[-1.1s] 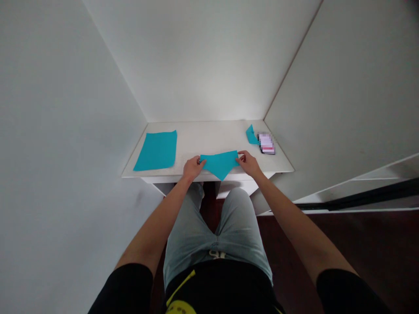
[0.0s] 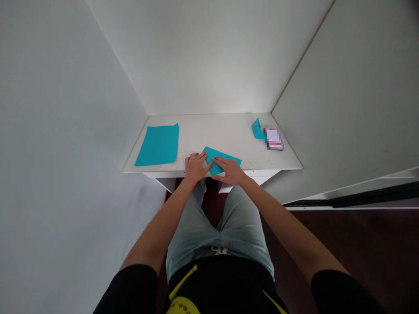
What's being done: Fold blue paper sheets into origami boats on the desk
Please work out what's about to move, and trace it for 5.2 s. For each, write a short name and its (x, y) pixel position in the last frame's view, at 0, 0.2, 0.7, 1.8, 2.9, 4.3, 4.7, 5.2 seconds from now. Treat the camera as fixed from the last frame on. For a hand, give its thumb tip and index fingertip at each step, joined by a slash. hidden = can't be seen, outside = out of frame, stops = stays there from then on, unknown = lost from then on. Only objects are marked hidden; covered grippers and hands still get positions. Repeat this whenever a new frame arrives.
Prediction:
left hand: (210, 163)/(209, 155) (210, 160)/(209, 151) (209, 161)/(208, 152) (209, 166)/(205, 154) (207, 161)/(205, 160) (207, 172)/(212, 164) (209, 171)/(212, 164) (206, 162)/(206, 163)
right hand: (212, 177)/(212, 160) (224, 176)/(221, 163) (231, 163)/(232, 162) (235, 162)/(233, 157) (238, 157)/(237, 151) (205, 174)/(205, 160) (228, 173)/(231, 156) (234, 165)/(235, 165)

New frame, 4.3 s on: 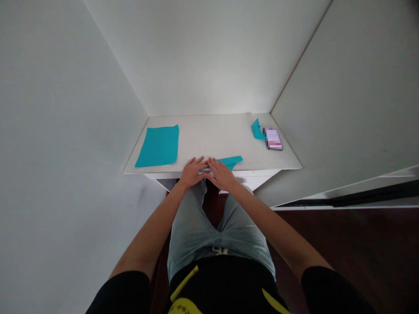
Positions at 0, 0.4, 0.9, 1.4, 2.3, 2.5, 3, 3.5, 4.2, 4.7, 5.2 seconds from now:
folded blue origami paper: (225, 163) (223, 165) (221, 163) (218, 158) (219, 156) (220, 158) (221, 157) (220, 158) (221, 157) (221, 163) (222, 160)
left hand: (208, 173)/(212, 164) (210, 171)/(213, 165) (206, 163)/(207, 163) (205, 159)/(204, 160) (209, 167)/(213, 161) (209, 167)/(214, 161) (210, 166)/(214, 161) (210, 166)/(215, 161) (210, 166)/(215, 161) (211, 169)/(211, 168) (208, 166)/(210, 166)
right hand: (205, 175)/(206, 160) (228, 173)/(231, 157) (235, 166)/(235, 166) (220, 166)/(218, 159) (219, 164)/(214, 162) (235, 154)/(235, 148) (235, 157)/(236, 152) (233, 162)/(230, 157) (232, 163)/(229, 156) (233, 171)/(233, 166) (232, 162)/(236, 154)

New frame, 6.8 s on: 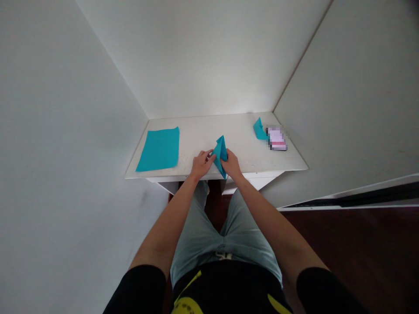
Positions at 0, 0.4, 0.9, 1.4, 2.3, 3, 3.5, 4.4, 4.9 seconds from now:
folded blue origami paper: (221, 154) (219, 155) (219, 159) (221, 161) (221, 161) (224, 158) (220, 160) (227, 164) (227, 166)
left hand: (214, 156)/(213, 151) (217, 160)/(214, 152) (208, 158)/(210, 149) (209, 160)/(213, 159) (222, 171)/(219, 158) (221, 167)/(221, 154) (222, 168)/(220, 154) (223, 174)/(222, 161) (217, 163)/(220, 154)
right hand: (219, 157)/(219, 154) (217, 155)/(216, 150) (226, 156)/(222, 148) (227, 167)/(226, 161) (225, 166)/(222, 159) (223, 168)/(223, 162) (221, 160)/(221, 150) (231, 175)/(231, 160) (237, 161)/(236, 153)

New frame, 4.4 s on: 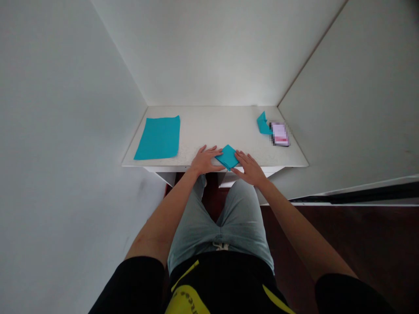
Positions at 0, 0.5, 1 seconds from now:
left hand: (224, 167)/(224, 154) (218, 155)/(221, 146) (218, 157)/(224, 153)
right hand: (232, 168)/(233, 153) (238, 155)/(238, 146) (220, 167)/(221, 153)

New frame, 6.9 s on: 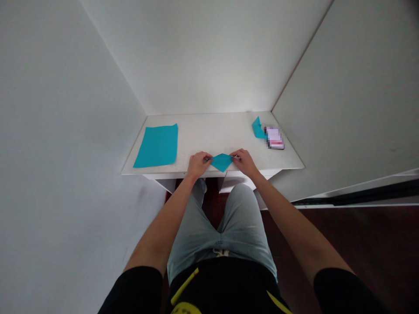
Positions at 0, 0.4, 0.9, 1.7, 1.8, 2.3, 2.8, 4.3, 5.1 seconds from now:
left hand: (210, 160)/(212, 159) (212, 164)/(216, 162) (212, 166)/(216, 162) (215, 172)/(219, 169) (215, 168)/(218, 168) (216, 150)/(212, 151) (220, 157)/(219, 156) (216, 155)/(218, 150) (217, 158)/(216, 147)
right hand: (232, 158)/(229, 157) (231, 159)/(225, 158) (222, 170)/(223, 157) (229, 167)/(227, 159) (232, 161)/(229, 157) (227, 157)/(223, 156) (222, 160)/(224, 160) (217, 168)/(224, 145) (225, 154)/(226, 146)

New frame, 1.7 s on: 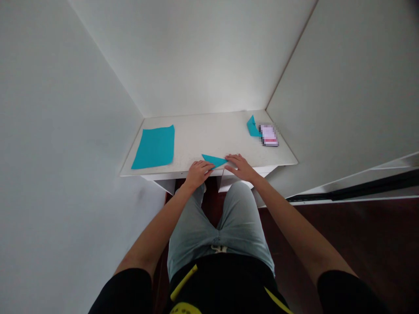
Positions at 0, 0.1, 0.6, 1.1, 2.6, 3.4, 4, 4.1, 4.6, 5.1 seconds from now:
folded blue origami paper: (215, 161) (216, 161) (217, 152) (221, 158) (217, 153) (219, 153) (219, 156) stops
left hand: (212, 170)/(216, 167) (211, 167)/(214, 166) (211, 149)/(209, 150) (216, 155)/(216, 155) (212, 153)/(214, 149) (213, 156)/(212, 146) (215, 155)/(213, 156) (216, 154)/(214, 157) (216, 153)/(214, 156) (214, 151)/(212, 155)
right hand: (225, 165)/(223, 158) (228, 159)/(225, 155) (223, 155)/(219, 154) (219, 158)/(220, 159) (213, 166)/(220, 143) (220, 152)/(222, 145) (219, 155)/(222, 155) (219, 155)/(221, 157) (220, 152)/(222, 157) (223, 148)/(225, 154)

